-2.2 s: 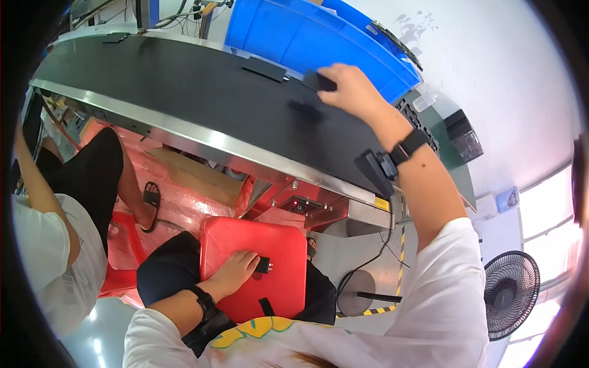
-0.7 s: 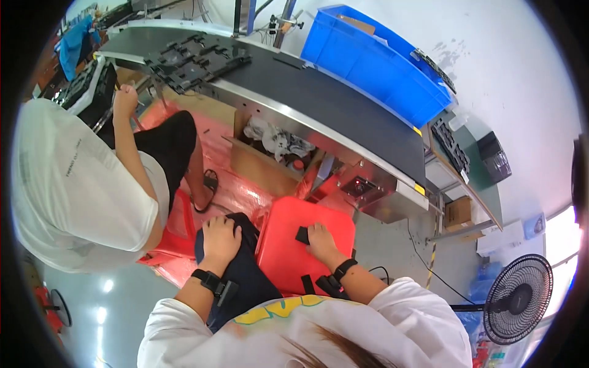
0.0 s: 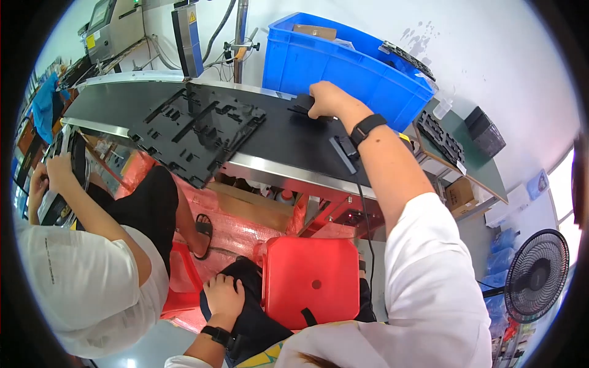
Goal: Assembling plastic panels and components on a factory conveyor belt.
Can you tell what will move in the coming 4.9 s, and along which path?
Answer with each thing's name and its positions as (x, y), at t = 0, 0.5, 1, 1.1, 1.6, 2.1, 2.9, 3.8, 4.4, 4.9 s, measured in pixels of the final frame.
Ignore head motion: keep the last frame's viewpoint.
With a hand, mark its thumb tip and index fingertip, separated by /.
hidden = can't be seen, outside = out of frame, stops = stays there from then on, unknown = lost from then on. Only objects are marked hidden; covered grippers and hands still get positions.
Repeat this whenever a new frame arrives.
black molded plastic tray: (197, 132) (197, 132) (197, 132) (197, 132) (197, 132) (197, 132) (313, 277) stops
small black panel: (305, 101) (343, 112) (427, 140) (424, 142) hidden hidden hidden hidden hidden hidden
small black panel: (300, 110) (341, 118) (427, 143) (425, 145) hidden hidden hidden hidden hidden hidden
small black panel: hidden hidden hidden hidden (202, 97) (202, 97) (202, 97) (202, 97) (310, 110) (354, 263)
small black panel: hidden hidden hidden hidden hidden hidden hidden (221, 106) (227, 91) (249, 94)
left hand: (238, 282)/(231, 281) (232, 282)/(225, 281) (232, 279)/(224, 276) (231, 279)/(223, 276) (226, 281)/(222, 279) (226, 279)/(220, 276) (226, 282)/(220, 276) (269, 286)/(271, 267) (212, 83)/(214, 74) (235, 92)/(242, 81)
right hand: (315, 114)/(317, 104) (353, 127)/(358, 115) (431, 152)/(434, 146) (431, 151)/(432, 146) (418, 170)/(415, 141) (373, 232)/(384, 182) (348, 307)/(331, 295) (380, 244)/(370, 232) (317, 116)/(316, 109) (364, 263)/(352, 260)

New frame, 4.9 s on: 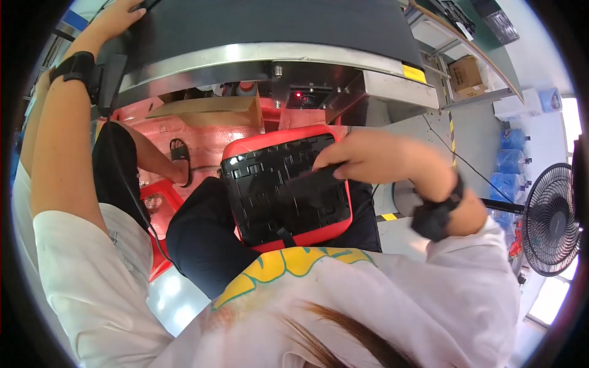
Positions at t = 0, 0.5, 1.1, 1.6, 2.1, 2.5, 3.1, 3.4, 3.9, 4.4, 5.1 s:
black molded plastic tray: hidden hidden (26, 162) (26, 162) (26, 162) (26, 162) (26, 162) (26, 162) (26, 162) (208, 60) (248, 239)
small black panel: (311, 181) (303, 174) (307, 168) (307, 168) (307, 168) (307, 168) (307, 168) (307, 168) (307, 168) (307, 168) hidden
small black panel: (147, 6) (176, 10) (252, 178) (261, 174) (258, 180) (258, 180) (258, 180) (258, 180) (258, 180) (258, 180) hidden
small black panel: hidden hidden outside outside outside outside (308, 137) (313, 196) (323, 211) (323, 211) hidden
small black panel: hidden hidden hidden hidden outside outside (263, 23) (273, 207) (270, 203) (270, 200) hidden
left hand: (132, 14)/outside (161, 18)/(161, 4) (247, 189)/(250, 171) (268, 200)/(254, 171) (134, 23)/outside outside (235, 47)/(254, 11) (273, 217)/(278, 195) (273, 216)/(275, 196) (264, 216)/(265, 201) (257, 215)/(252, 197)
right hand: (337, 171)/(319, 167) (305, 190)/(303, 165) unknown

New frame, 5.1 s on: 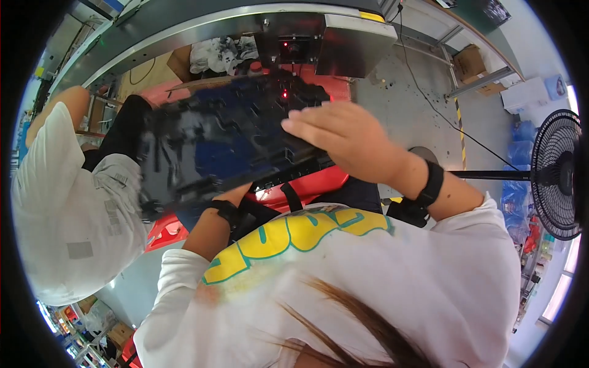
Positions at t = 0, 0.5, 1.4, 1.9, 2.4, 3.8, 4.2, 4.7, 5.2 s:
black molded plastic tray: (235, 143) (248, 166) (294, 140) (287, 128) (284, 139) stops
small black panel: hidden outside outside outside outside (260, 128) stops
small black panel: hidden outside outside outside outside (298, 114) (303, 117) stops
small black panel: hidden hidden hidden outside outside outside outside outside (274, 153)
left hand: (257, 165)/(254, 152) (189, 167)/(199, 160) (254, 133)/(243, 122) outside (242, 149)/(233, 139) (249, 151)/(233, 140) (268, 157)/(260, 135) (264, 152)/(260, 133) (243, 146)/(235, 134)
right hand: (321, 139)/(291, 126) (314, 184)/(305, 154) outside outside outside (283, 130)/(275, 108) (286, 92)/(277, 60) outside (298, 160)/(288, 156)

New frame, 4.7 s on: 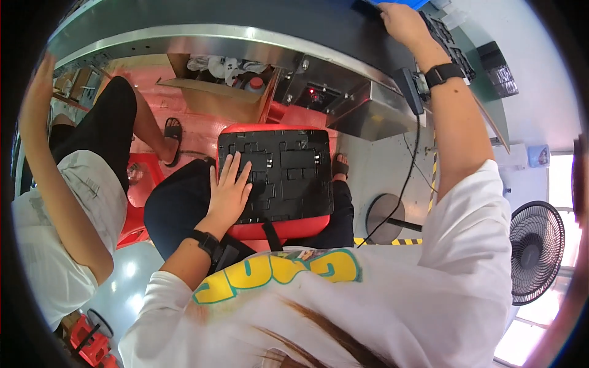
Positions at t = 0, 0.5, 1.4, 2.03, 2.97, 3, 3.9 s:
small black panel: (254, 163) (254, 163) (254, 163) (254, 163) (254, 163) (254, 163) (232, 159)
small black panel: (370, 7) (259, 190) (253, 189) (253, 189) hidden hidden (230, 191)
left hand: (248, 186)/(248, 164) (228, 174)/(222, 158) (242, 178)/(234, 154) (247, 167)/(251, 156) (280, 197)/(284, 188) (287, 203)/(292, 196) (202, 197)/(206, 189)
right hand: (382, 16)/(383, 7) (285, 206)/(274, 198) (323, 184)/(333, 181) (320, 187)/(331, 181) (335, 190)/(340, 189) (333, 190)/(339, 189) (321, 191)/(312, 186)

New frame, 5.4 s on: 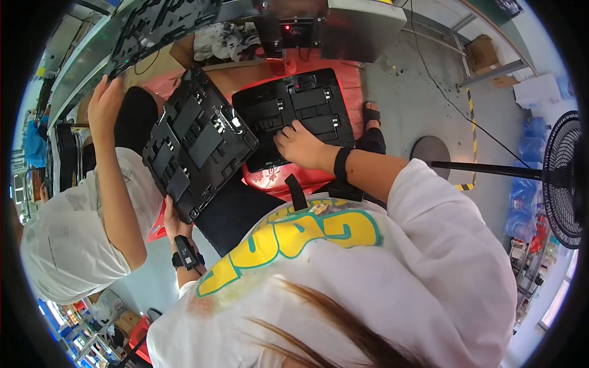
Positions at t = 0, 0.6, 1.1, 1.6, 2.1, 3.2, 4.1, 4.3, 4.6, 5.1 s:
black molded plastic tray: (198, 143) (198, 144) (203, 144) (200, 146) (200, 146) (319, 133) (277, 171) (277, 171) hidden hidden
black molded plastic tray: (161, 26) (161, 26) (161, 26) (161, 26) (161, 26) (161, 26) (289, 121) (286, 121) (290, 115) (293, 123)
small black panel: (205, 144) (205, 147) (213, 151) (207, 156) (206, 156) hidden hidden hidden hidden hidden
left hand: (167, 197)/(173, 187) (167, 198)/(173, 188) (165, 195)/(172, 184) (166, 198)/(172, 188) (165, 197)/(170, 187) (240, 137)/(239, 131) (230, 153)/(228, 151) (229, 147)/(231, 148) (229, 150)/(233, 146) (234, 144)/(235, 146)
right hand: (286, 150)/(284, 146) (296, 137)/(289, 129) (301, 135)/(301, 131) (289, 145)/(288, 141) (282, 143)/(284, 140) (331, 114)/(343, 107) (343, 118)/(348, 118) (346, 117)/(346, 120) (337, 113)/(347, 119) (339, 133)/(346, 118)

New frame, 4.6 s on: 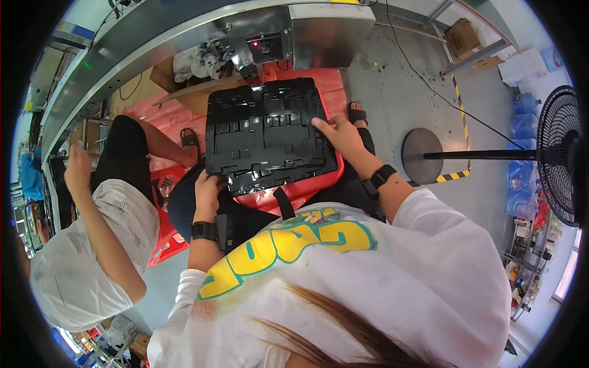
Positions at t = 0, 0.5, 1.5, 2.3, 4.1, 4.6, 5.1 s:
black molded plastic tray: (270, 132) (274, 140) (268, 142) (263, 146) (209, 158) stops
left hand: (217, 171)/(220, 167) (220, 166)/(222, 167) (230, 170)/(225, 167) (241, 163)/(233, 163) unknown
right hand: (317, 122)/(329, 126) (322, 141)/(328, 124) (321, 139)/(333, 134) (335, 135)/(353, 154) unknown

